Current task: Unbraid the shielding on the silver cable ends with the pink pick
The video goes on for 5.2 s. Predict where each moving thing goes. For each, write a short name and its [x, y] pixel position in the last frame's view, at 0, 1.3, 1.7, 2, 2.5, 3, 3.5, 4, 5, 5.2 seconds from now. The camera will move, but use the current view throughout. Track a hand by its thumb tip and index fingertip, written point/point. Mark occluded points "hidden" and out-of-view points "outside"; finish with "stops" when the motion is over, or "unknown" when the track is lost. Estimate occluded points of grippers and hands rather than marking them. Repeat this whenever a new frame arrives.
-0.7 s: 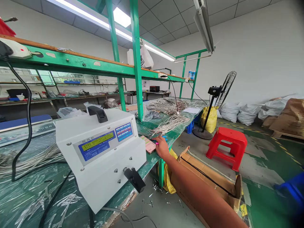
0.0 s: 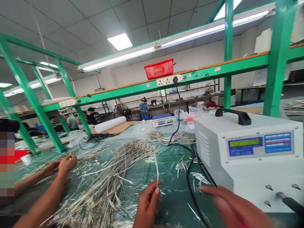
pink pick: hidden [172, 156] [183, 152] [178, 156] [178, 155] stops
silver braided cable: [158, 179] [164, 172] [167, 174] stops
left hand: [162, 188]/[164, 184] [157, 145]/[160, 150] [163, 147]/[163, 148] [167, 148]/[166, 148] [168, 148]/[166, 149] [168, 148]/[167, 148] [166, 148]/[165, 147] stops
right hand: [193, 175]/[190, 174] [167, 152]/[166, 160] [176, 144]/[172, 150] [171, 148]/[166, 152] [171, 148]/[168, 152] [170, 148]/[167, 149] [169, 149]/[164, 150] stops

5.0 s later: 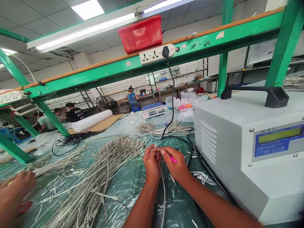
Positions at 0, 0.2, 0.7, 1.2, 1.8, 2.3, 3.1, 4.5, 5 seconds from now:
pink pick: [172, 159] [172, 159] [171, 159] [171, 159] [172, 160] [172, 160] [170, 159] [166, 166] [170, 161]
silver braided cable: [163, 184] [164, 183] [164, 184] [164, 185] [163, 185] [163, 185] [164, 185] [160, 178] [162, 174]
left hand: [156, 148]/[154, 146] [157, 148]/[155, 147] [156, 148]/[154, 146] [157, 148]/[153, 145] [156, 148]/[152, 143] [157, 148]/[149, 142] [158, 148]/[153, 143] [153, 148]/[155, 151] [154, 145]/[158, 151]
right hand: [162, 151]/[156, 152] [162, 151]/[156, 152] [161, 152]/[156, 152] [161, 152]/[155, 151] [161, 152]/[156, 153] [161, 152]/[155, 153] [163, 151]/[157, 151] [156, 162]/[156, 163] [162, 158]/[161, 157]

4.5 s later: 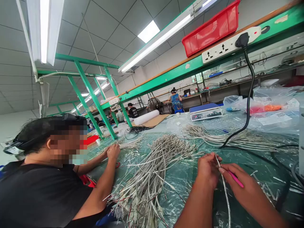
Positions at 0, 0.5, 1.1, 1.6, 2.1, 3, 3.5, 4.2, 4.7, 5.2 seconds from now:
pink pick: [235, 179] [240, 176] [250, 172] [251, 166] [253, 169] [253, 167] [262, 165] [257, 172] [256, 171] [254, 170]
silver braided cable: [225, 189] [229, 186] [224, 186] [228, 190] [233, 193] [235, 194] [243, 199] [238, 198] stops
left hand: [216, 153]/[216, 157] [217, 150]/[221, 158] [218, 152]/[220, 155] [223, 150]/[221, 149] [224, 151]/[224, 149] [227, 152]/[229, 153] [228, 152]/[228, 155] [226, 151]/[228, 155] stops
right hand: [220, 169]/[218, 170] [227, 167]/[225, 166] [234, 161]/[231, 160] [236, 159]/[230, 154] [235, 160]/[228, 153] [238, 159]/[229, 150] [249, 156]/[239, 147] [238, 160]/[230, 155] stops

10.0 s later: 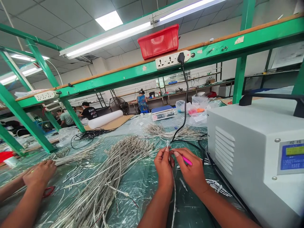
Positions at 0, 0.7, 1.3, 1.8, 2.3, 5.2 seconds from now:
silver braided cable: [174, 182] [173, 183] [173, 183] [174, 183] [174, 184] [167, 168]
left hand: [169, 148]/[171, 151] [168, 148]/[169, 148] [169, 148]/[169, 148] [169, 148]/[169, 149] [169, 148]/[170, 149] [58, 143]/[67, 139]

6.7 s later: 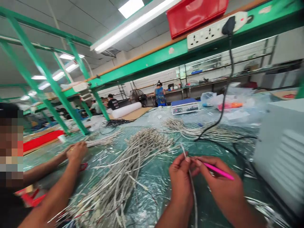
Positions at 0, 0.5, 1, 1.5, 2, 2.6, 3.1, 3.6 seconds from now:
pink pick: [216, 170] [226, 172] [225, 171] [227, 172] [241, 172] [243, 173] [240, 174] [232, 173]
silver braided cable: [192, 184] [197, 182] [199, 185] [200, 186] [201, 183] [199, 183] [200, 182] [197, 184]
left hand: [192, 157]/[188, 154] [199, 159]/[195, 152] [200, 160]/[196, 153] [201, 160]/[198, 154] [204, 163]/[197, 154] [197, 160]/[200, 155] [205, 163]/[197, 158] [203, 162]/[195, 157]
right hand: [198, 162]/[198, 159] [206, 162]/[206, 161] [206, 161]/[205, 160] [208, 161]/[208, 161] [214, 159]/[216, 160] [215, 160]/[218, 160] [212, 162]/[214, 163] [208, 161]/[209, 162]

